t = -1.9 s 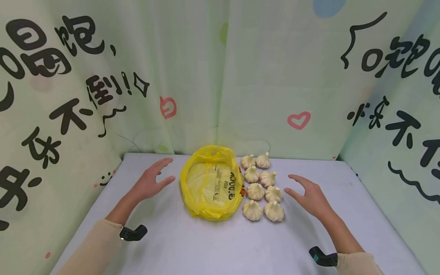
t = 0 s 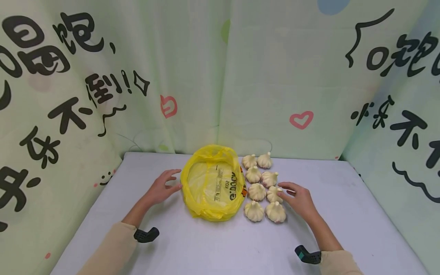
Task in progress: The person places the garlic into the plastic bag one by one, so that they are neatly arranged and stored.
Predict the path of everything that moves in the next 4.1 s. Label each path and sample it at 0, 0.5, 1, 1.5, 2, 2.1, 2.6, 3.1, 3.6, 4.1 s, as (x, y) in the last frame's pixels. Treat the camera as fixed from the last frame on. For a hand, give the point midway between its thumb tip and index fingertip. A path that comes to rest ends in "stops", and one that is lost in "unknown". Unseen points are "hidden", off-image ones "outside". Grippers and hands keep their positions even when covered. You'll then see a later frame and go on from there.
white garlic bulb: (274, 195) (275, 195) (277, 193) (278, 187) (274, 185) (273, 185) (267, 183) (259, 183) (248, 183) (239, 182)
right hand: (282, 188) (282, 189) (284, 187) (286, 180) (283, 178) (282, 179) (275, 176) (267, 175) (256, 174) (248, 173)

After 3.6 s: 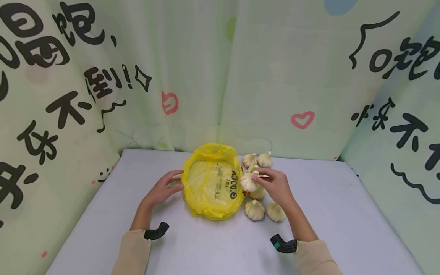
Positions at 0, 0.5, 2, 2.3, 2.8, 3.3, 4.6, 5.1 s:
white garlic bulb: (250, 182) (241, 181) (224, 182) (219, 184) (212, 186) (206, 190) (201, 194) (201, 194)
right hand: (258, 173) (250, 173) (231, 174) (227, 175) (219, 178) (212, 182) (205, 187) (208, 185)

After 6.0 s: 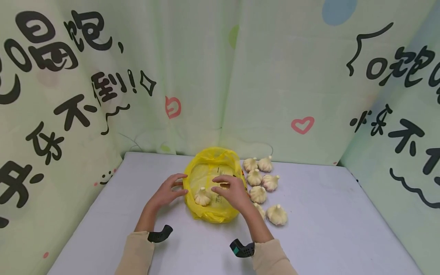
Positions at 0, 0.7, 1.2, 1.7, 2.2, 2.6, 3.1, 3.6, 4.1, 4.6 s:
white garlic bulb: (261, 212) (261, 212) (261, 212) (261, 212) (261, 212) (261, 212) (261, 212) (252, 217) (250, 217) (249, 211)
right hand: (218, 184) (231, 183) (243, 185) (252, 190) (255, 196) (257, 199) (258, 203) (258, 204) (257, 204) (257, 199)

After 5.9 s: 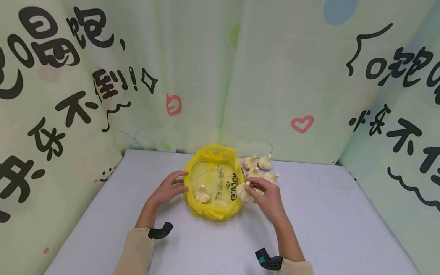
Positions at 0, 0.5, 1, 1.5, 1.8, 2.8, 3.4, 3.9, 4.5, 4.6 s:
white garlic bulb: (245, 192) (241, 189) (235, 188) (229, 187) (227, 187) (219, 196) stops
right hand: (251, 183) (247, 181) (241, 179) (235, 178) (233, 178) (225, 187) (225, 190) (223, 190) (229, 187) (230, 186)

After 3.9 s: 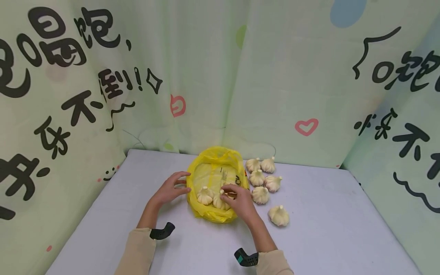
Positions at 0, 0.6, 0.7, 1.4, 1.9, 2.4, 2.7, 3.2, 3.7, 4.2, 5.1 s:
right hand: (226, 192) (232, 188) (233, 188) (244, 186) (254, 187) (262, 186) (266, 188) (272, 192) (275, 196) (279, 201) (283, 205)

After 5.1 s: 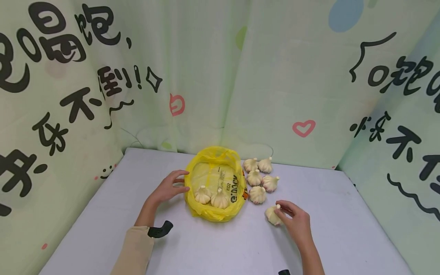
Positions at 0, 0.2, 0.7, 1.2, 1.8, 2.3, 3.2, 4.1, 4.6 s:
white garlic bulb: (274, 215) (274, 215) (274, 213) (268, 206) (260, 197) (251, 193) (239, 184) (232, 184) (231, 188)
right hand: (280, 204) (281, 205) (280, 203) (274, 197) (267, 189) (258, 183) (244, 175) (238, 177) (238, 180)

